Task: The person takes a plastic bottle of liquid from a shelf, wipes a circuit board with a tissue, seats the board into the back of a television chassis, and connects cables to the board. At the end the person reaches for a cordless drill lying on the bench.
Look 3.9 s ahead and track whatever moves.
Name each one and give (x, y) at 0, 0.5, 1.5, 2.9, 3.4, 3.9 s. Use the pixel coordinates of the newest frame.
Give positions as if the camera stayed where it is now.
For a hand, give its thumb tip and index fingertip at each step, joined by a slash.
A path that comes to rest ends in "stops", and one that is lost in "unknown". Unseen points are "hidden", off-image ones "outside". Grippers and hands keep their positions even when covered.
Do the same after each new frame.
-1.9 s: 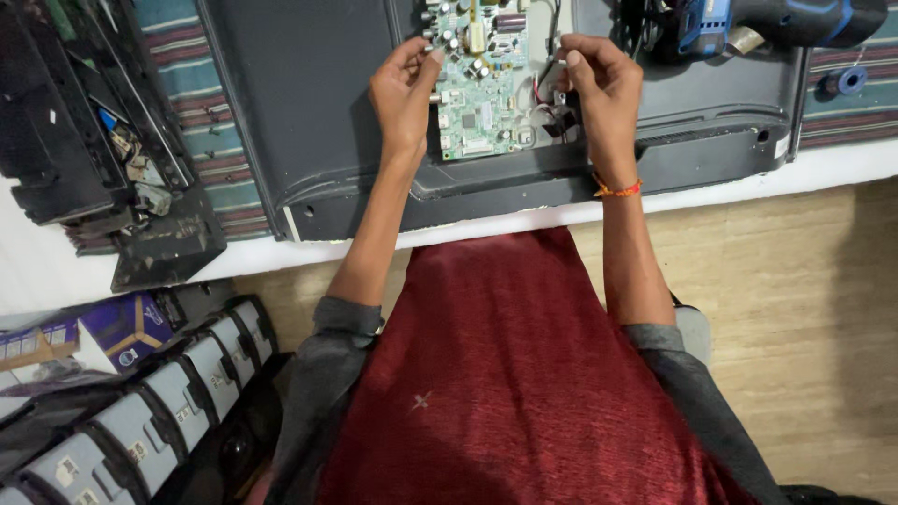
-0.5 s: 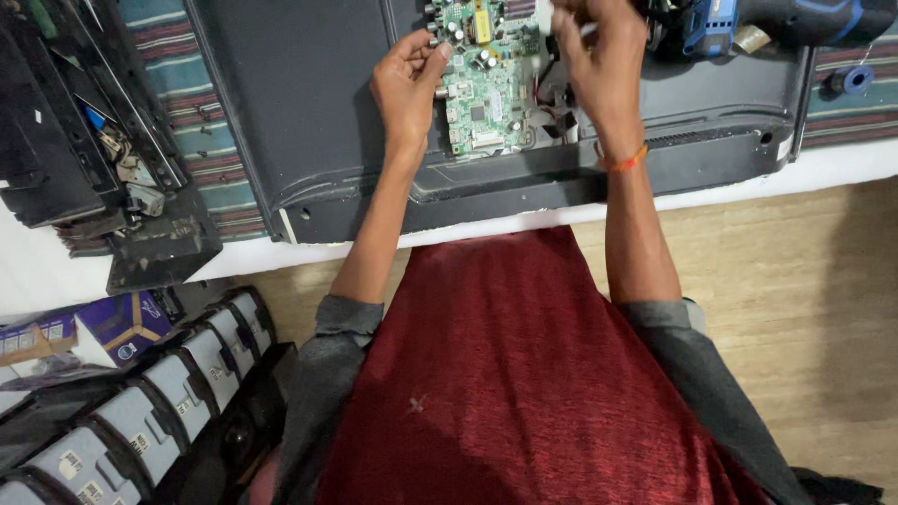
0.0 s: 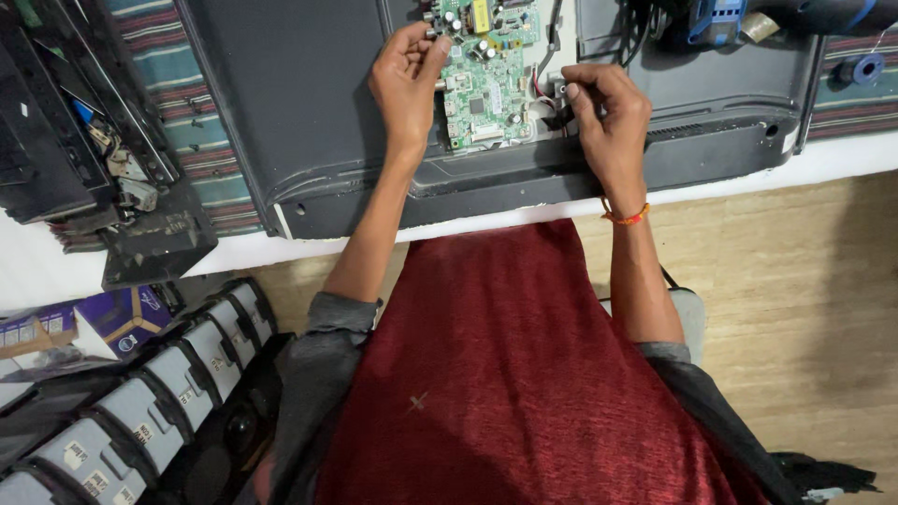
green circuit board: (485, 65) (484, 57) (490, 50) (497, 36) (497, 32) (492, 44)
black power cord with white connector: (638, 25) (651, 6) outside outside outside (600, 38)
left hand: (445, 42)/(434, 27) (445, 41)/(434, 27) (450, 37)/(436, 26) (463, 29)/(445, 15) (463, 28)/(445, 12) (458, 35)/(429, 30)
right hand: (576, 82)/(572, 68) outside (568, 68)/(562, 48) outside outside outside

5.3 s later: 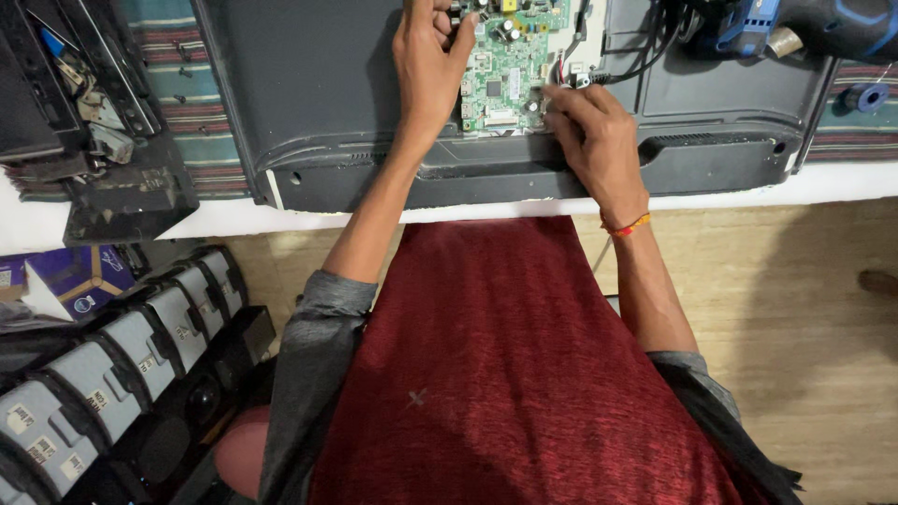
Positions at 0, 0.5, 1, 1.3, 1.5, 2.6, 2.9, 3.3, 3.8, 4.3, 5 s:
green circuit board: (508, 53) (507, 53) (505, 53) (504, 55) (504, 57) (502, 66) (504, 66) (506, 64) (506, 67) stops
left hand: (472, 16)/(447, 8) (471, 15)/(445, 6) (468, 14)/(441, 8) (469, 19)/(446, 1) (470, 24)/outside (472, 103)/(453, 102) (471, 100)/(455, 100) (471, 98)/(456, 102) (470, 97)/(456, 100) (463, 96)/(457, 99) (459, 93)/(456, 95)
right hand: (551, 115)/(555, 96) (547, 124)/(548, 90) (548, 111)/(543, 93) (540, 116)/(544, 97) (542, 115)/(544, 97) (543, 121)/(543, 101) (546, 125)/(552, 117) (478, 185)/(476, 139) (477, 183)/(482, 139) (473, 191)/(481, 151) (468, 183)/(489, 132)

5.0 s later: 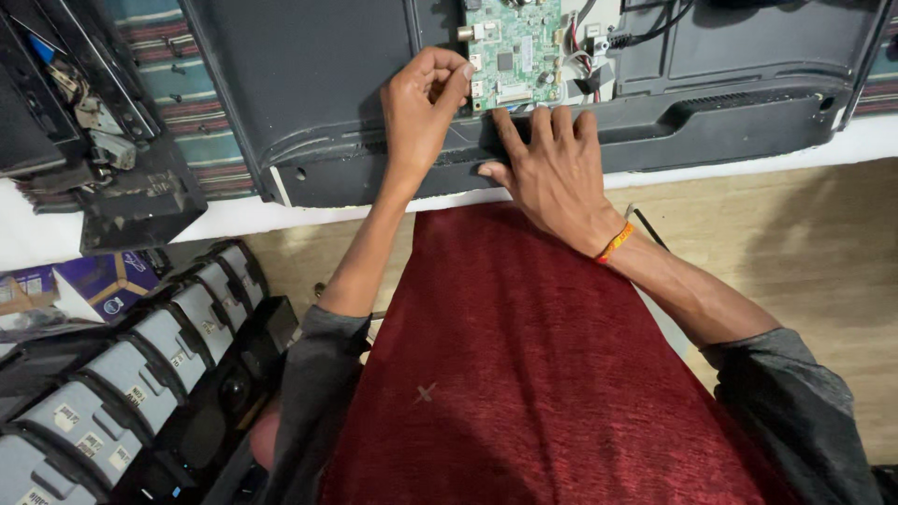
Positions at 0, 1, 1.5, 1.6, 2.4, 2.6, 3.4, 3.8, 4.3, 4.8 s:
green circuit board: (516, 42) (512, 52) (505, 54) (504, 55) (494, 50) (497, 52) (514, 13) (518, 6) (528, 56) (528, 56)
left hand: (468, 68)/(465, 70) (471, 78)/(461, 76) (465, 89)/(452, 89) (467, 91)/(452, 93) (465, 88)/(448, 73) (462, 84)/(449, 72) (457, 7)/outside outside outside (503, 151)/(496, 119)
right hand: (483, 165)/(503, 108) (487, 180)/(495, 137) (574, 98)/(573, 79) (570, 98)/(566, 81) (556, 103)/(550, 82) (562, 106)/(555, 84) (583, 98)/(577, 72) (583, 107)/(578, 78) (587, 101)/(585, 80) (525, 131)/(523, 103)

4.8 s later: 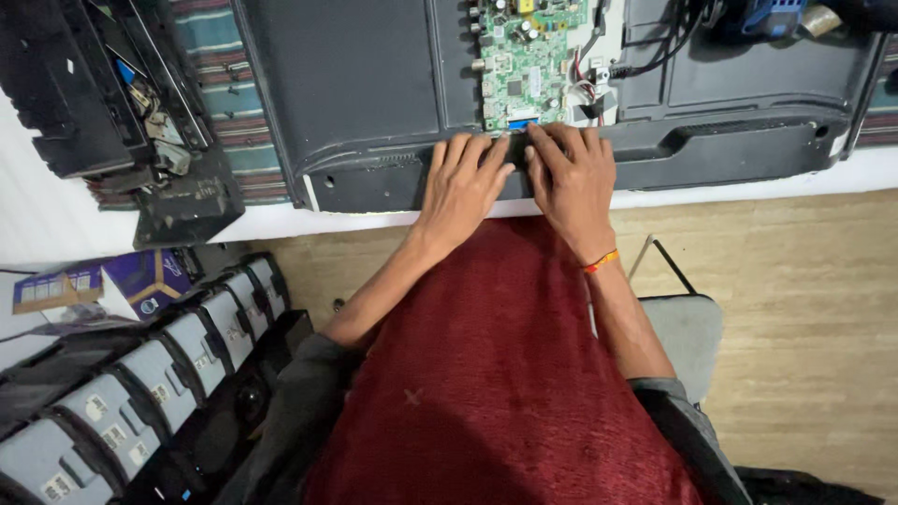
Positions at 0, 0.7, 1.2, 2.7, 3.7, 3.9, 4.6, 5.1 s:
left hand: (511, 168)/(504, 139) (514, 162)/(508, 130) (513, 156)/(507, 129) (505, 163)/(515, 124) (514, 124)/(514, 107) (514, 130)/(514, 108) (521, 127)/(511, 97) (533, 129)/(518, 97)
right hand: (532, 151)/(529, 124) (530, 154)/(527, 120) (530, 149)/(527, 120) (535, 153)/(532, 127) (540, 129)/(546, 108) (540, 125)/(547, 113) (535, 116)/(558, 102) (540, 111)/(560, 101)

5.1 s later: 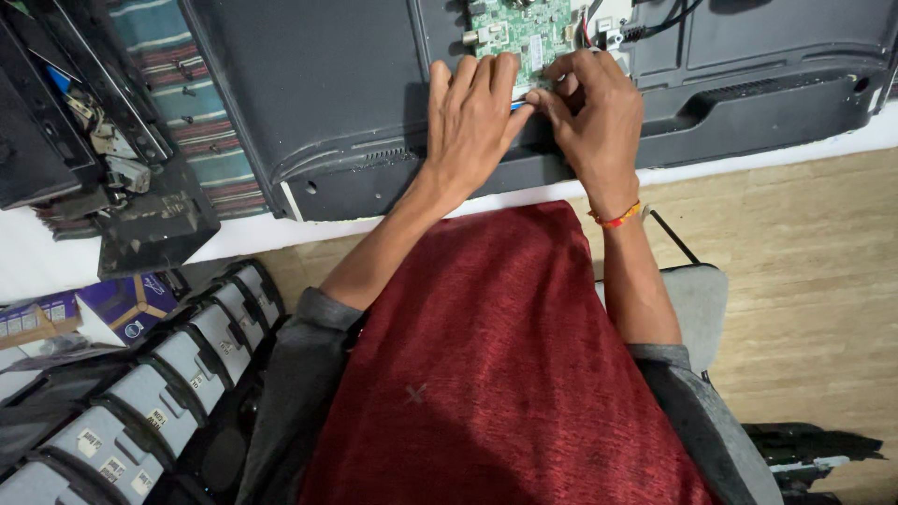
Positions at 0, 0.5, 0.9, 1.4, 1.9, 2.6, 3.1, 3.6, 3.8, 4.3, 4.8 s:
black power cord with white connector: (673, 14) (673, 14) outside outside outside outside outside outside outside outside outside
left hand: (529, 108)/(510, 73) (517, 121)/(522, 116) (508, 87)/(499, 66) outside outside outside outside outside outside outside outside
right hand: (535, 87)/(558, 74) (559, 66)/(572, 64) outside outside outside outside outside outside outside outside outside

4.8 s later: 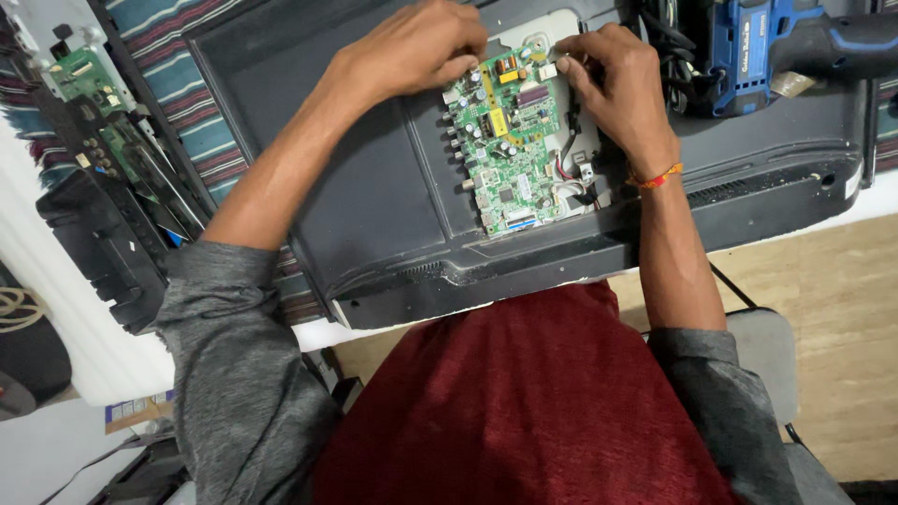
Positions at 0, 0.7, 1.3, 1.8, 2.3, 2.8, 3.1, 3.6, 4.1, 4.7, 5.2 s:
black power cord with white connector: (671, 53) (670, 62) (674, 67) (674, 71) (675, 69) (675, 70) (673, 71) (674, 70) (677, 70) (663, 88) (663, 88)
left hand: (468, 64)/(470, 54) (452, 69)/(460, 57) (467, 56)/(446, 65) (471, 52)/(454, 63) (463, 63)/(458, 68) (461, 63)/(457, 67) (459, 64)/(451, 69) (458, 67)/(456, 57) (459, 61)/(443, 33) (459, 146)/(452, 145) (460, 85)/(448, 103)
right hand: (565, 65)/(563, 46) (558, 66)/(559, 51) (559, 67)/(559, 53) (560, 67)/(559, 55) (559, 67)/(558, 55) (555, 67)/(555, 54) (556, 68)/(556, 58) (550, 69)/(553, 58) (556, 66)/(559, 52) (578, 162)/(576, 139) (586, 159)/(588, 152)

